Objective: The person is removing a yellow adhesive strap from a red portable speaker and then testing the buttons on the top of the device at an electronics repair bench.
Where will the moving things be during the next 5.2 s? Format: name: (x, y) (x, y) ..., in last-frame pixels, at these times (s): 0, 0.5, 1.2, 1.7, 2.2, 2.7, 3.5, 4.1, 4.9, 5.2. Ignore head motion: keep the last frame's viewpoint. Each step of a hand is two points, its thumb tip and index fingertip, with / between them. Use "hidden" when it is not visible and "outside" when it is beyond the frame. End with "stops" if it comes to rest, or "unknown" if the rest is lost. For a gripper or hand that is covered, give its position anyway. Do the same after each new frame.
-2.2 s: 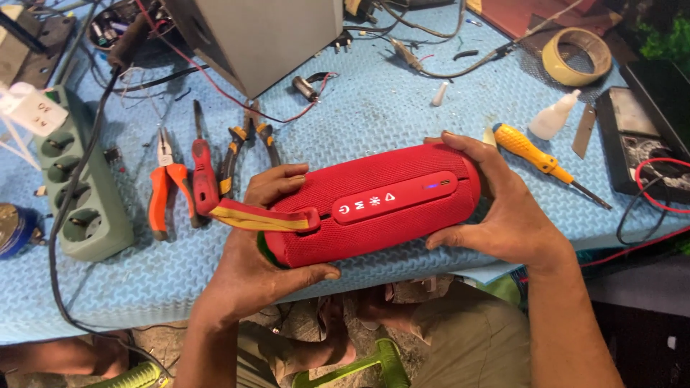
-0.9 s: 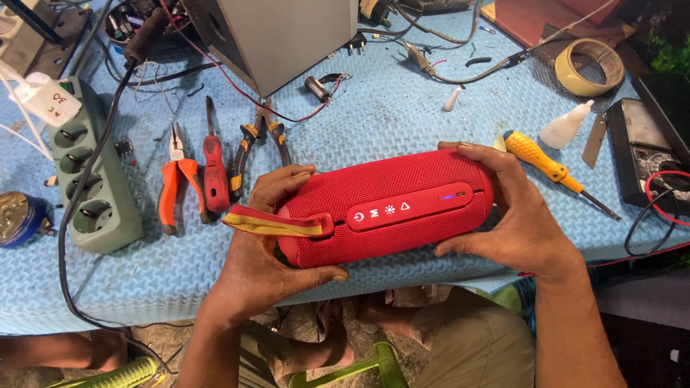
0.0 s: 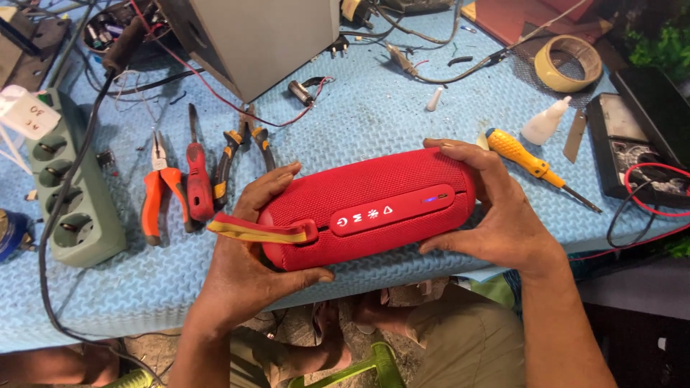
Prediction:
left hand: (331, 276)/(292, 180) (329, 275)/(290, 180) (330, 276)/(289, 176) (328, 274)/(290, 173) (328, 273)/(287, 173) (326, 273)/(287, 171) (327, 273)/(288, 172) (328, 271)/(289, 172) (299, 249)/(282, 176) (326, 231)/(299, 182)
right hand: (422, 255)/(445, 151) (422, 256)/(444, 151) (421, 254)/(441, 147) (421, 256)/(443, 146) (420, 253)/(441, 146) (420, 252)/(442, 146) (421, 253)/(442, 145) (420, 253)/(441, 144) (421, 242)/(441, 141) (422, 231)/(438, 139)

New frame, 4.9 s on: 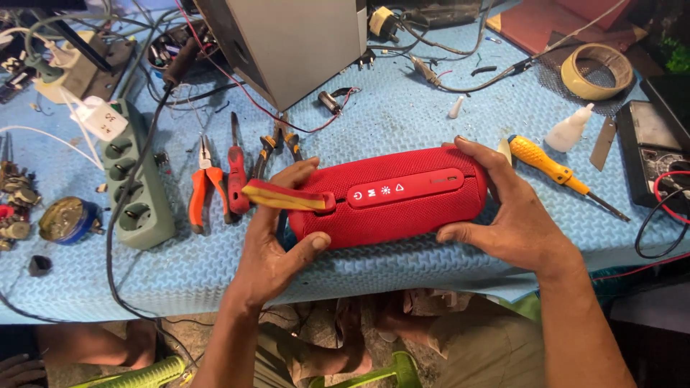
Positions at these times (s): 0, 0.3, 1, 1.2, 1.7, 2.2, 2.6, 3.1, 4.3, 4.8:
left hand: (323, 234)/(311, 171) (348, 221)/(325, 177) (280, 208)/(270, 153) (245, 199)/(254, 152) (323, 223)/(291, 159) (319, 223)/(275, 153) (351, 214)/(334, 166) (281, 158)/(276, 163) (371, 238)/(352, 170) (368, 235)/(351, 166)
right hand: (438, 239)/(459, 144) (439, 229)/(455, 142) (440, 229)/(458, 140) (445, 213)/(461, 134) (455, 199)/(460, 130) stops

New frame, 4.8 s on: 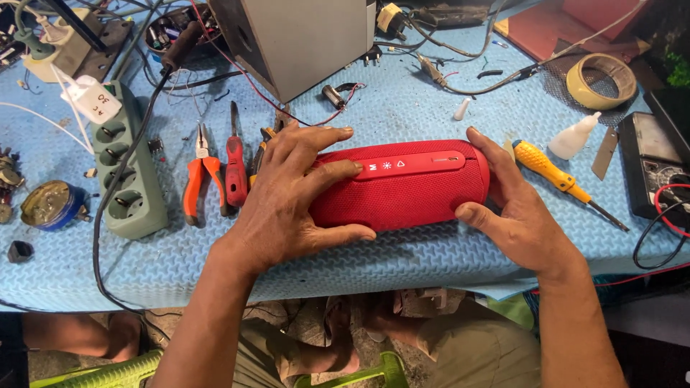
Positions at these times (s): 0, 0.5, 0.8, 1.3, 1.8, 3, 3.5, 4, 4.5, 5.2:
right hand: (460, 207)/(469, 134) (458, 208)/(468, 134) (458, 207)/(468, 134) (457, 207)/(467, 134) (448, 220)/(469, 132) (445, 224)/(469, 134) (444, 223)/(468, 133) (444, 225)/(468, 134) (445, 224)/(468, 135) (452, 220)/(472, 133)

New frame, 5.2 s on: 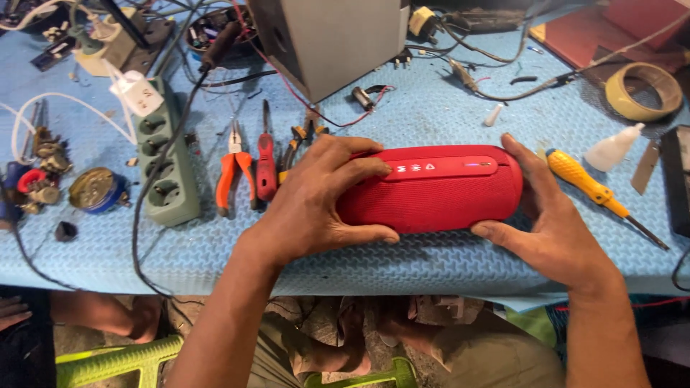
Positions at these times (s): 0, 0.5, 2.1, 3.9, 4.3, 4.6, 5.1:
red portable speaker with strap: (424, 190) (432, 189) (431, 184) (423, 190) (411, 209) stops
right hand: (478, 226)/(502, 139) (481, 226)/(508, 138) (483, 226)/(508, 142) (456, 231)/(478, 149) (467, 255)/(498, 170) (467, 255)/(498, 174) (472, 255)/(503, 175)

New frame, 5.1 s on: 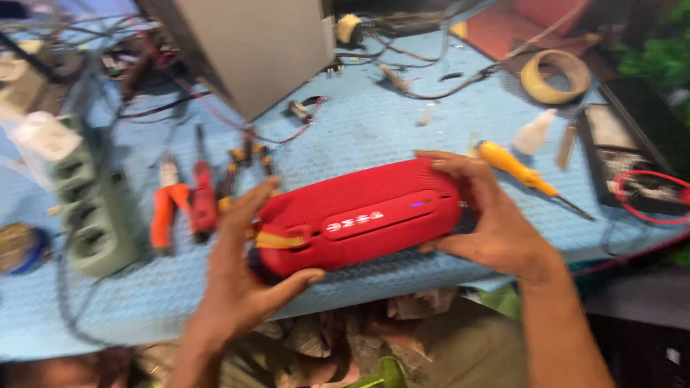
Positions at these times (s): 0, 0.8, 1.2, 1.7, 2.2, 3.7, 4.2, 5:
red portable speaker with strap: (358, 219) (364, 212) (385, 203) (384, 205) (360, 215) (354, 216) stops
left hand: (319, 277)/(273, 190) (239, 245)/(238, 201) (41, 211)/(51, 205) (232, 244)/(203, 209) (312, 278)/(274, 192) (315, 278)/(281, 188) (306, 277)/(280, 200) (309, 280)/(279, 204)
right hand: (424, 252)/(439, 172) (433, 246)/(442, 158) (435, 242)/(444, 155) (433, 243)/(444, 154) (424, 254)/(434, 165) (419, 253)/(432, 162) (488, 188)/(505, 188) (469, 199)/(480, 196)

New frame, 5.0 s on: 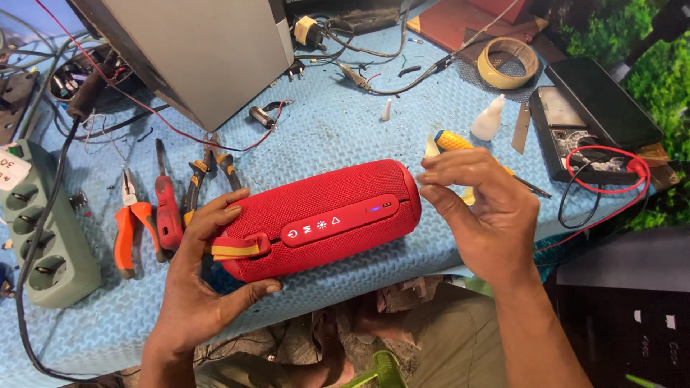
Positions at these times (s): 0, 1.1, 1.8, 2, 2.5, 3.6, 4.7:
red portable speaker with strap: (318, 221) (318, 222) (319, 221) (319, 224) (320, 224) (325, 222) (339, 219)
left hand: (278, 284)/(238, 212) (276, 276)/(249, 224) (280, 283)/(242, 225) (283, 285)/(245, 225) (287, 285)/(251, 226) (282, 289)/(244, 229) (277, 295)/(243, 229)
right hand: (423, 188)/(432, 184) (405, 206)/(394, 179) (406, 205)/(394, 174) (405, 210)/(394, 177) (404, 216)/(394, 181) (405, 226)/(398, 177) (423, 214)/(413, 164)

